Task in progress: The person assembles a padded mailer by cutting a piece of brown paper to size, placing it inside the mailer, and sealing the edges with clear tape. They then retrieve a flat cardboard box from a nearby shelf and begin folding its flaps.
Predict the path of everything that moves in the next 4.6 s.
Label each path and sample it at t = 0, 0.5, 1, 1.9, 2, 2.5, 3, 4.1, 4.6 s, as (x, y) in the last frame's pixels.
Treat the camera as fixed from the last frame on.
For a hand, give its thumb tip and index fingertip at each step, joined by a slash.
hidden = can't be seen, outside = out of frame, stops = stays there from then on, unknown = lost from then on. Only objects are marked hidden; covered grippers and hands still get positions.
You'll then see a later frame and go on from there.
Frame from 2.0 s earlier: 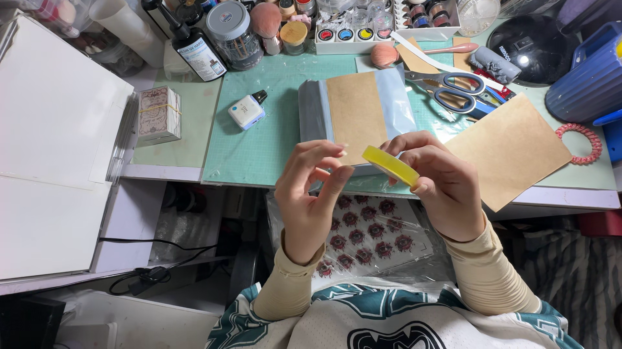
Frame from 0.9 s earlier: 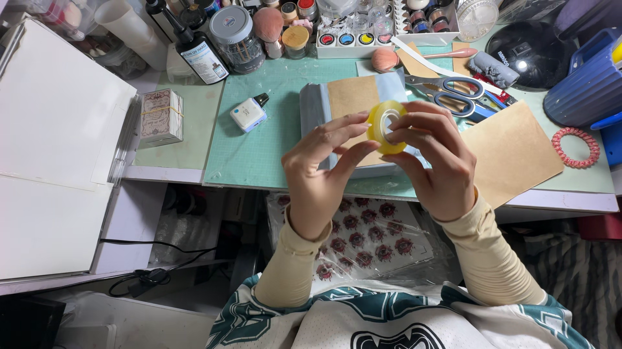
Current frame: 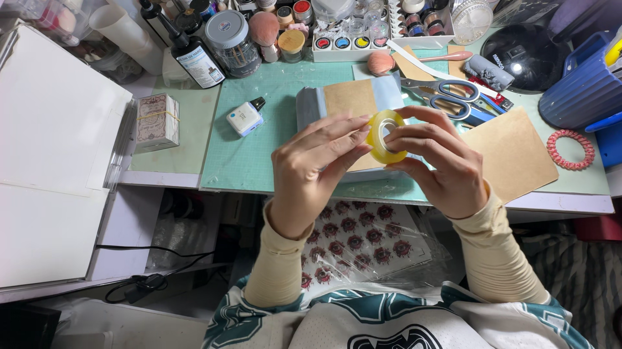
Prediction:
yellowish clear tape roll: (387, 136) (389, 145) (394, 144) (392, 156) (387, 159) (386, 168) (391, 173) (449, 155) (444, 157)
left hand: (364, 150)/(364, 131) (363, 144)/(366, 136) (369, 146)/(371, 134) (346, 137)/(352, 139) (355, 149)/(349, 148) (364, 156)/(357, 154) (364, 162)/(358, 164) (313, 172)/(311, 184) (312, 172)/(309, 184)
right hand: (387, 168)/(392, 144) (391, 172)/(394, 150) (394, 173)/(399, 149) (396, 185)/(400, 157) (394, 188)/(396, 159) (393, 195)/(394, 168) (401, 200)/(402, 171) (421, 162)/(420, 162) (416, 163)/(420, 163)

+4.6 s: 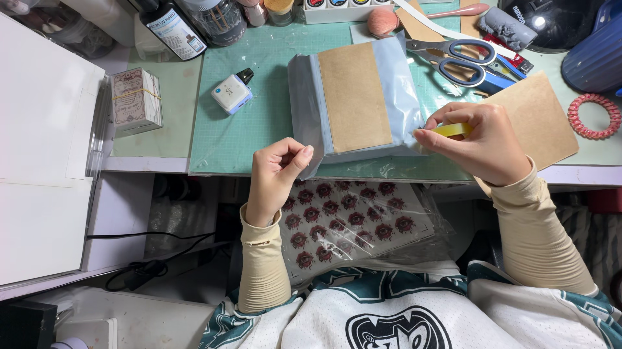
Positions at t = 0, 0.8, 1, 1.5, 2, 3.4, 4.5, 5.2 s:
yellowish clear tape roll: (451, 130) (442, 138) (439, 138) (429, 139) (433, 143) (448, 120) (446, 116) (462, 143)
grey-handled scissors: (449, 56) (449, 56) (449, 56) (449, 56) (449, 56) (500, 36) (494, 187) (513, 174)
left hand: (310, 150)/(307, 163) (317, 154)/(310, 163) (319, 155)/(305, 164) (386, 169)/(396, 148) (439, 197)/(440, 171) (488, 152)/(463, 109) (469, 163)/(452, 110) (480, 149)/(485, 130)
right hand: (421, 138)/(425, 137) (413, 143)/(419, 141) (411, 141)/(418, 140) (406, 143)/(413, 136) (447, 151)/(444, 144) (487, 27)/(491, 19) (490, 189)/(494, 224) (508, 185)/(497, 211)

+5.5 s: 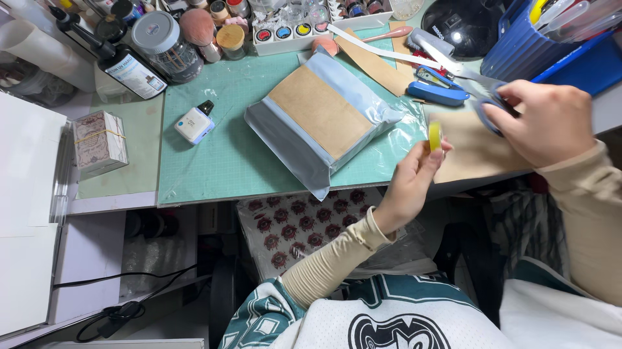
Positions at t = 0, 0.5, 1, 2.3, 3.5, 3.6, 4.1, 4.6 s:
yellowish clear tape roll: (434, 137) (310, 147) (340, 155) (362, 162) (379, 152) (377, 152) (366, 159) (403, 87)
blue-grey mailer with brown paper label: (319, 115) (319, 115) (319, 109) (289, 95) stops
grey-handled scissors: (478, 89) (448, 90) stops
left hand: (438, 152)/(450, 147) (320, 166)/(322, 150) (342, 175)/(342, 151) (368, 187)/(354, 162) (370, 181)/(359, 142) (374, 183)/(360, 145) (356, 174)/(351, 169) (275, 157)/(270, 158)
right hand: (485, 108)/(501, 98) (420, 133)/(403, 111) (402, 133)/(380, 113) (370, 193)/(365, 165) (388, 187)/(385, 160) (385, 186)/(381, 158) (370, 201)/(368, 166) (382, 97)/(381, 94)

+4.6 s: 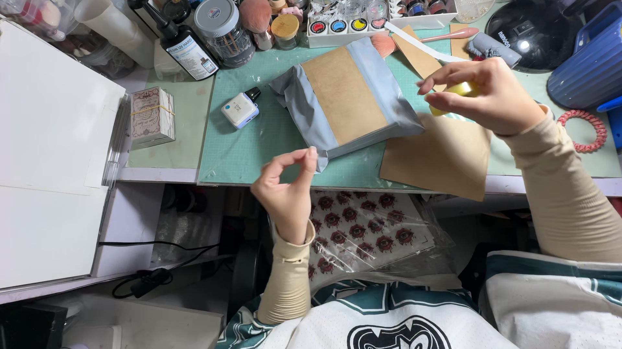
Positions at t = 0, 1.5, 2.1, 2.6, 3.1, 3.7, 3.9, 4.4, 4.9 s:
yellowish clear tape roll: (454, 95) (428, 115) (427, 115) (427, 116) (426, 115) (430, 112) (433, 113) (428, 106) (427, 97)
grey-handled scissors: (505, 103) (505, 103) (505, 103) (505, 103) (505, 103) (505, 103) (505, 103) (489, 95) (500, 105)
left hand: (311, 151)/(305, 151) (321, 153)/(313, 153) (361, 147)/(355, 131) (365, 141)/(361, 128) (377, 133)/(363, 130) (397, 141)/(377, 106) (417, 135)/(426, 107) (429, 126)/(420, 113) (432, 95)/(430, 101)
right hand: (429, 103)/(428, 100) (402, 124)/(411, 117) (401, 124)/(408, 118) (400, 125)/(409, 118) (401, 124)/(408, 117) (408, 118)/(412, 114) (418, 115)/(421, 113) (487, 123)/(503, 106) (506, 124)/(516, 109)

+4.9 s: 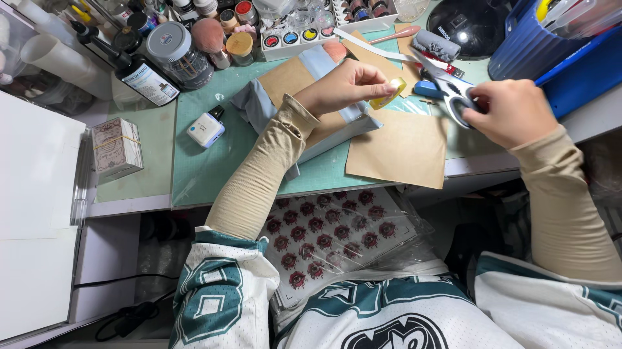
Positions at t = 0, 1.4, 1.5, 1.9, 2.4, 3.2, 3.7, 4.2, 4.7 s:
yellowish clear tape roll: (388, 93) (239, 38) (205, 88) (279, 138) (211, 96) (223, 90) stops
blue-grey mailer with brown paper label: (295, 95) (295, 95) (295, 95) (295, 95) (295, 95) (302, 104) (307, 128) stops
grey-handled scissors: (453, 91) (440, 107) stops
left hand: (391, 90)/(391, 96) (243, 49)/(247, 45) (212, 99)/(211, 92) (285, 156)/(279, 137) (235, 108)/(220, 101) (289, 52)/(265, 25) (281, 136)/(248, 103) (306, 150)/(252, 103) (305, 153)/(247, 105)
right hand: (464, 109)/(471, 94) (450, 120)/(460, 103) (437, 108)/(443, 99) (371, 132)/(365, 122) (369, 132)/(366, 109) (323, 183)/(310, 132) (362, 129)/(358, 94) (351, 122)/(372, 70) (356, 117)/(386, 59)

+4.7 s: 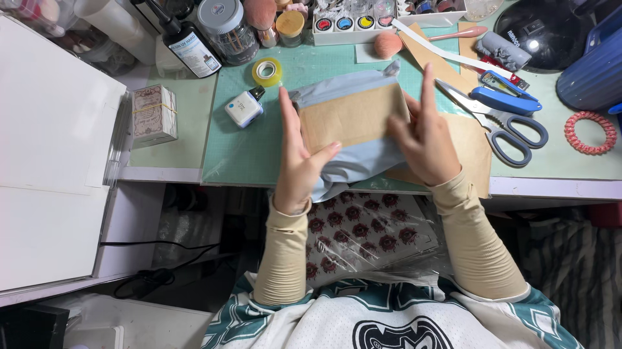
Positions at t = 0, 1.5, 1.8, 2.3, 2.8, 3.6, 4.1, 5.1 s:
blue-grey mailer with brown paper label: (353, 122) (329, 127) (259, 225) outside (217, 281) outside outside hidden
brown paper sheet: (465, 153) (465, 153) (465, 153) (465, 153) (465, 153) (465, 153) (465, 153) (372, 124)
small white and blue device with black tip: (244, 108) (244, 108) (244, 108) (244, 108) (244, 108) (244, 108) (244, 108) (350, 191)
white cable with adapter: hidden outside outside outside (133, 331) outside outside hidden
left hand: (335, 147)/(284, 90) (315, 148)/(290, 115) (273, 211)/(241, 178) outside (191, 288)/(147, 303) outside (179, 280)/(160, 270) (382, 208)/(381, 154)
right hand: (395, 117)/(438, 60) (387, 128)/(407, 77) (336, 159)/(326, 104) (269, 315)/(233, 287) (284, 208)/(270, 179) (249, 306)/(240, 272) (299, 158)/(288, 148) (358, 150)/(349, 107)

